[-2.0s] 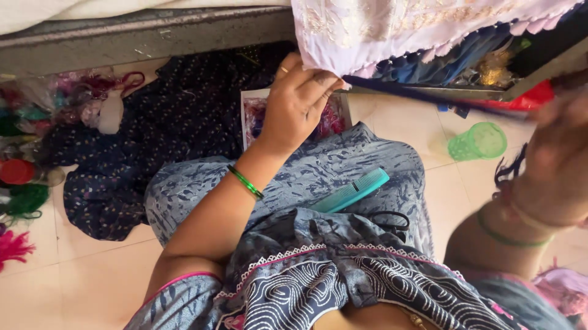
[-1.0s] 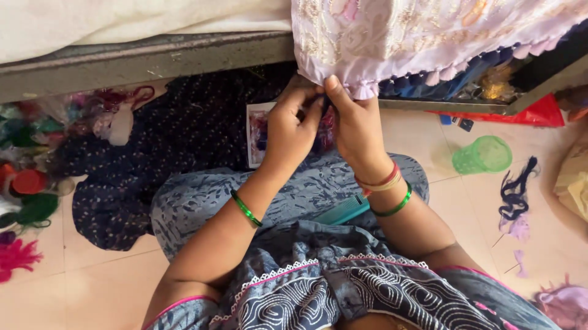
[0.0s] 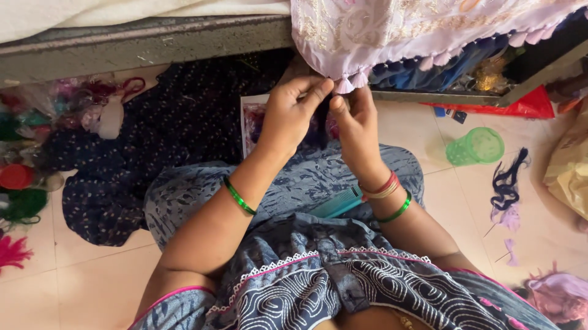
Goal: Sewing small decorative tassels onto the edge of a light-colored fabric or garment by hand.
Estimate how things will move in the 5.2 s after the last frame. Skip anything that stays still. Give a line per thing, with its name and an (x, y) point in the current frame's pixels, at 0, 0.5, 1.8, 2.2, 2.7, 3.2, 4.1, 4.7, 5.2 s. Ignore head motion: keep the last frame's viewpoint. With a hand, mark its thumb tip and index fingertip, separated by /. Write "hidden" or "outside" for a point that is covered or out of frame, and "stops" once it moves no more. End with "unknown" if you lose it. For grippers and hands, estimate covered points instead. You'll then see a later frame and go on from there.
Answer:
light pink embroidered fabric: (393, 30) (391, 31) (392, 35) (389, 32) (388, 32) (389, 32) (388, 32) (392, 25) (380, 25)
navy blue thread bundle: (322, 112) (322, 115) (351, 111) (323, 120) (322, 104) (319, 114) (323, 114) (325, 113) (313, 112)
left hand: (329, 85)/(331, 88) (332, 82)/(330, 83) (331, 91)/(334, 80) (330, 89)/(339, 99) (315, 90)/(315, 82) (324, 79)/(324, 81) (326, 92)/(321, 91) (329, 86)/(335, 95) (318, 79)/(316, 78)
right hand: (335, 95)/(335, 83) (333, 89)/(328, 81) (366, 121)/(352, 135) (322, 141)/(313, 154) (328, 71)/(323, 69) (329, 89)/(329, 72) (336, 73)/(320, 71) (338, 103)/(331, 106) (507, 19)/(493, 19)

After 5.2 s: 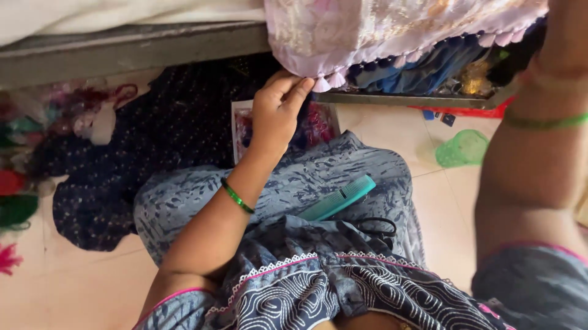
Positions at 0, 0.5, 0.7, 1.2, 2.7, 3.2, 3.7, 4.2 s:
light pink embroidered fabric: (369, 30) (375, 31) (376, 32) (374, 31) (365, 36) (367, 37) (345, 41) (348, 40)
navy blue thread bundle: (305, 115) (309, 116) (308, 113) (307, 132) (312, 125) (308, 137) (312, 94) (304, 112)
thin silver thread: hidden hidden hidden (305, 115) (324, 139) (341, 131) (311, 113) (323, 137)
left hand: (309, 83)/(308, 82) (314, 82)/(314, 80) (316, 85)/(315, 82) (320, 87)/(325, 94) (315, 85)/(323, 93) (314, 97)/(323, 94) (300, 72)/(312, 77) (300, 74)/(311, 81)
right hand: (490, 26)/(476, 27) (457, 23)/(447, 22) (451, 27)/(441, 24) (316, 114)/(314, 111) (341, 124)/(338, 95) (317, 136)/(294, 100) (356, 136)/(352, 119) (384, 143)/(391, 125)

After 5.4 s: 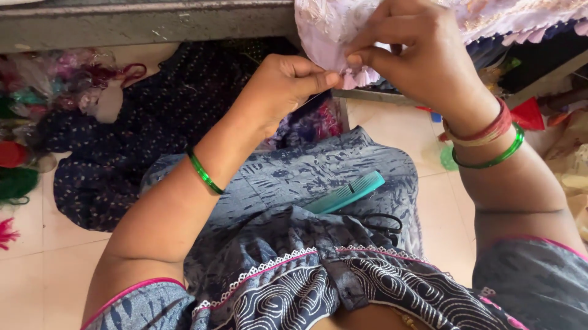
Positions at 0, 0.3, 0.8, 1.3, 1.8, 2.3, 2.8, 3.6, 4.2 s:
light pink embroidered fabric: (340, 23) (447, 17) (444, 18) (392, 24) (390, 17) (428, 21) (388, 25) (440, 25) (389, 26)
navy blue thread bundle: (314, 108) (312, 109) (306, 116) (311, 111) (303, 113) (303, 112) (303, 112) (310, 107) (316, 103)
thin silver thread: (333, 84) (327, 68) (316, 53) (329, 73) (322, 76) stops
left hand: (334, 77)/(337, 83) (328, 77)/(333, 76) (310, 63)/(312, 57) (321, 74)/(325, 73) (317, 79)/(317, 75) (313, 72)/(311, 68) (312, 76)/(313, 76) (319, 69)/(320, 60) (320, 83)/(313, 75)
right hand: (358, 58)/(355, 49) (327, 53)/(323, 53) (310, 30)/(311, 31) (332, 80)/(331, 69) (344, 80)/(334, 79) (315, 49)/(315, 46) (338, 86)/(337, 80) (320, 48)/(321, 45) (331, 70)/(331, 70)

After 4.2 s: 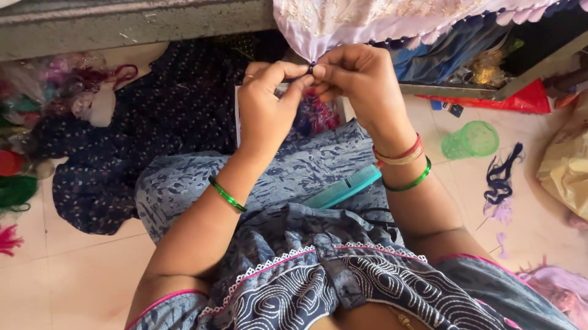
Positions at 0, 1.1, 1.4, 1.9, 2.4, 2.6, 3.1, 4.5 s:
navy blue thread bundle: (305, 101) (307, 96) (309, 105) (304, 114) (306, 116) (302, 110) hidden (313, 73)
thin silver thread: (311, 70) (310, 64) (315, 68) (319, 71) (321, 79) (317, 78) hidden (320, 71)
left hand: (309, 80)/(301, 72) (301, 68)/(295, 63) (314, 76)/(306, 76) (320, 81)/(315, 78) (320, 84)/(317, 77) (312, 80)/(310, 78) (308, 74)/(306, 71) (311, 96)/(320, 80)
right hand: (319, 65)/(319, 66) (323, 66)/(325, 68) (321, 65)/(322, 65) (324, 74)/(330, 69) (332, 76)/(332, 68) (329, 71)/(322, 58) (325, 70)/(317, 60) (323, 83)/(328, 79)

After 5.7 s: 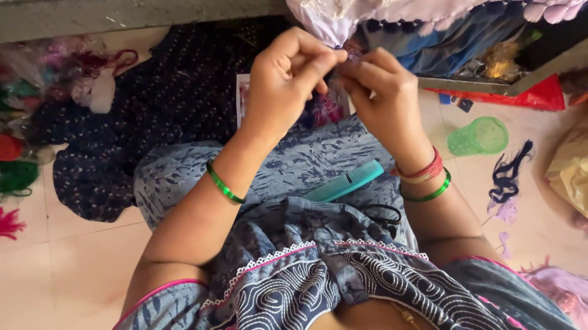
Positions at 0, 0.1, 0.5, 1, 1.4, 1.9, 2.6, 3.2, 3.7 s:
light pink embroidered fabric: (386, 11) (386, 11) (455, 13) (388, 7) (388, 15) (386, 15) (378, 21) (387, 16) (378, 7)
navy blue thread bundle: (317, 99) (317, 99) (318, 98) (320, 97) (320, 97) (320, 97) (320, 97) (320, 97) (324, 83)
thin silver thread: (340, 60) (342, 71) (341, 30) (342, 55) (347, 63) (343, 67) (341, 74) (338, 62) (321, 61)
left hand: (331, 59)/(330, 63) (335, 67)/(339, 62) (331, 50)/(337, 33) (326, 58)/(323, 61) (342, 69)/(332, 71) (339, 74)/(332, 72) (338, 78)/(332, 75) (316, 43)/(311, 45) (319, 79)/(318, 78)
right hand: (349, 78)/(346, 69) (352, 80)/(351, 70) (348, 28)/(347, 21) (348, 50)/(354, 44) (347, 72)/(348, 69) (352, 73)/(351, 66) (345, 85)/(352, 67) (358, 62)/(369, 69) (324, 115)/(324, 113)

